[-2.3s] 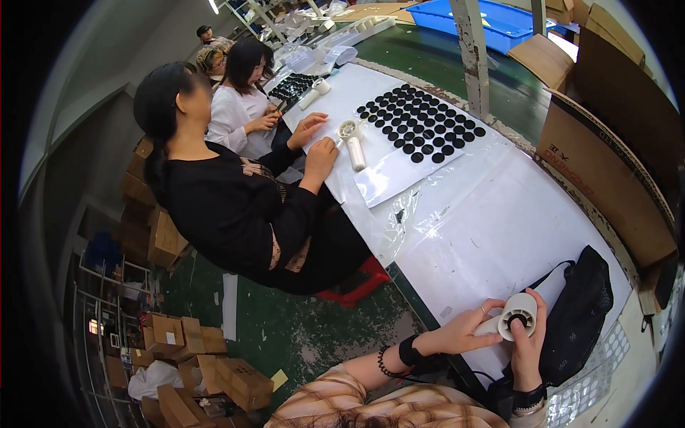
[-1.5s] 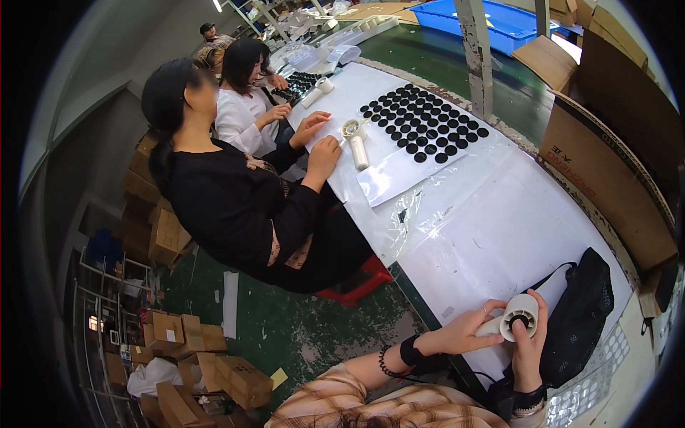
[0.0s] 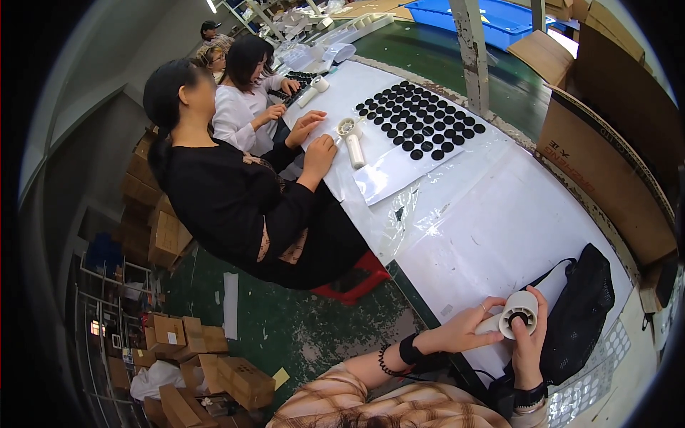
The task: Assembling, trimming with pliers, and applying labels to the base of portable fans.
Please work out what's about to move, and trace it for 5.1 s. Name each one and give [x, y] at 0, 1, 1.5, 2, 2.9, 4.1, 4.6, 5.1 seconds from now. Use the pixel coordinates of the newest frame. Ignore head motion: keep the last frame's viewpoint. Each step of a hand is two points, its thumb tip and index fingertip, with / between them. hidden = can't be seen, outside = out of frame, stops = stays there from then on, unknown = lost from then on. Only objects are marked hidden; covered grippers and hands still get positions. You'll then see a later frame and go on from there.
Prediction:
white portable fan: [513, 317] [512, 316] [513, 316] [512, 316] [513, 316] [504, 330] [500, 341] [488, 289]

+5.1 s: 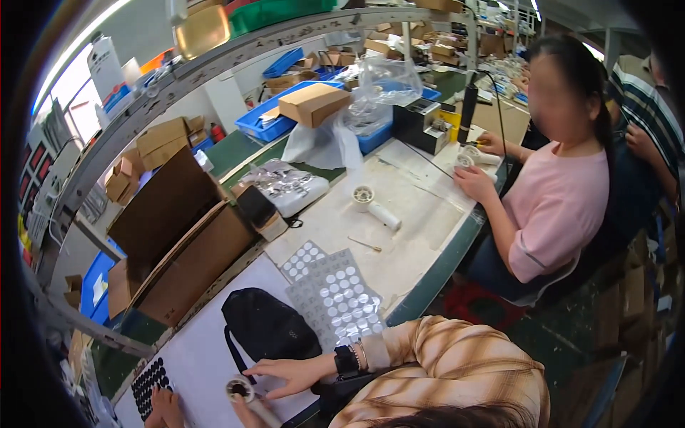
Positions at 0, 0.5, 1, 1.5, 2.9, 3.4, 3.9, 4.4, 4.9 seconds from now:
white portable fan: [246, 396] [186, 384] [179, 382] [185, 383] stops
yellow-handled pliers: [478, 142] [478, 142] [478, 142] [478, 142] [241, 322] [194, 400] [179, 408] [179, 414] outside
left hand: [231, 394]/[241, 389] [182, 382]/[188, 381] [174, 378]/[171, 381] [201, 390]/[180, 384] [273, 364]/[260, 340] [215, 409]/[231, 414] [209, 418]/[227, 418] [209, 426]/[228, 427] outside
right hand: [270, 392]/[246, 374] [316, 338]/[302, 330] [334, 323]/[320, 316] [372, 297]/[361, 290] [244, 328]/[241, 328] [217, 395]/[219, 396] [208, 396]/[205, 397] [211, 405]/[202, 402] [221, 421]/[195, 415]

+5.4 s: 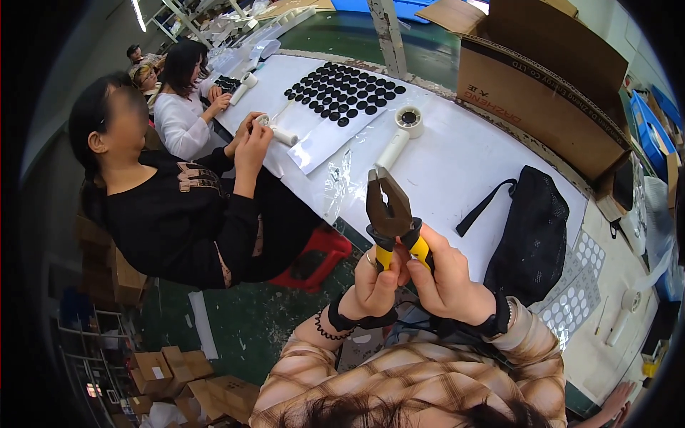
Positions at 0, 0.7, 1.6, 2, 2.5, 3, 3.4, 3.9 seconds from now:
yellow-handled pliers: [394, 228] [388, 210] [401, 194] [412, 196] [418, 198] [436, 191] [473, 231] hidden
left hand: [389, 280]/[396, 272] [383, 263]/[403, 245] [393, 228]/[398, 235] [401, 229]/[414, 235] [398, 230]/[407, 237] [412, 227]/[419, 230] [437, 237]/[446, 223] [438, 222]/[449, 217]
right hand: [407, 264]/[406, 217] [408, 251]/[403, 208] [426, 232]/[422, 197] [416, 243]/[421, 200] [433, 239]/[434, 195] [441, 236]/[444, 192] [471, 254]/[480, 216] [485, 355]/[484, 323]

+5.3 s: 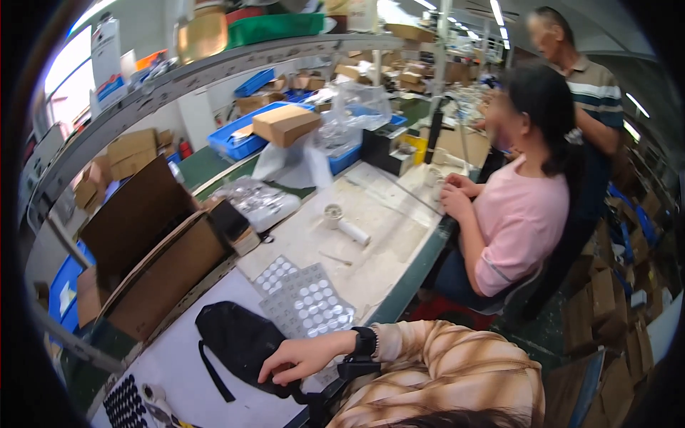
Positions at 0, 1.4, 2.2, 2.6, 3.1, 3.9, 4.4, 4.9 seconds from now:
yellow-handled pliers: [173, 418] [169, 382] [186, 399] [192, 399] [193, 396] [204, 399] [215, 383] [213, 385]
left hand: outside/[183, 421] [179, 394]/[187, 388] [205, 393]/[203, 381] [210, 391]/[205, 382] [218, 393]/[215, 386] [223, 397]/[223, 390] [228, 410]/[228, 407] [239, 427]/[239, 427]
right hand: [282, 381]/[267, 380] [207, 398]/[183, 377] [209, 389]/[196, 384] [207, 389]/[191, 384] [211, 392]/[189, 382] [225, 401]/[209, 393] [235, 393]/[221, 392] [231, 391]/[218, 391]

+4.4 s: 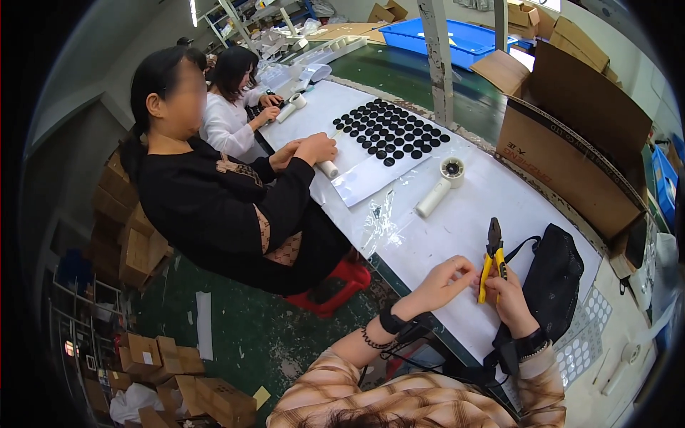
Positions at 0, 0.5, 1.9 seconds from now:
yellow-handled pliers: [495, 255] [493, 255] [490, 167]
left hand: [470, 276]/[472, 274] [443, 281]/[442, 280] [440, 280]/[439, 280]
right hand: [488, 281]/[483, 260] [492, 278]/[485, 259] [490, 182]/[499, 161]

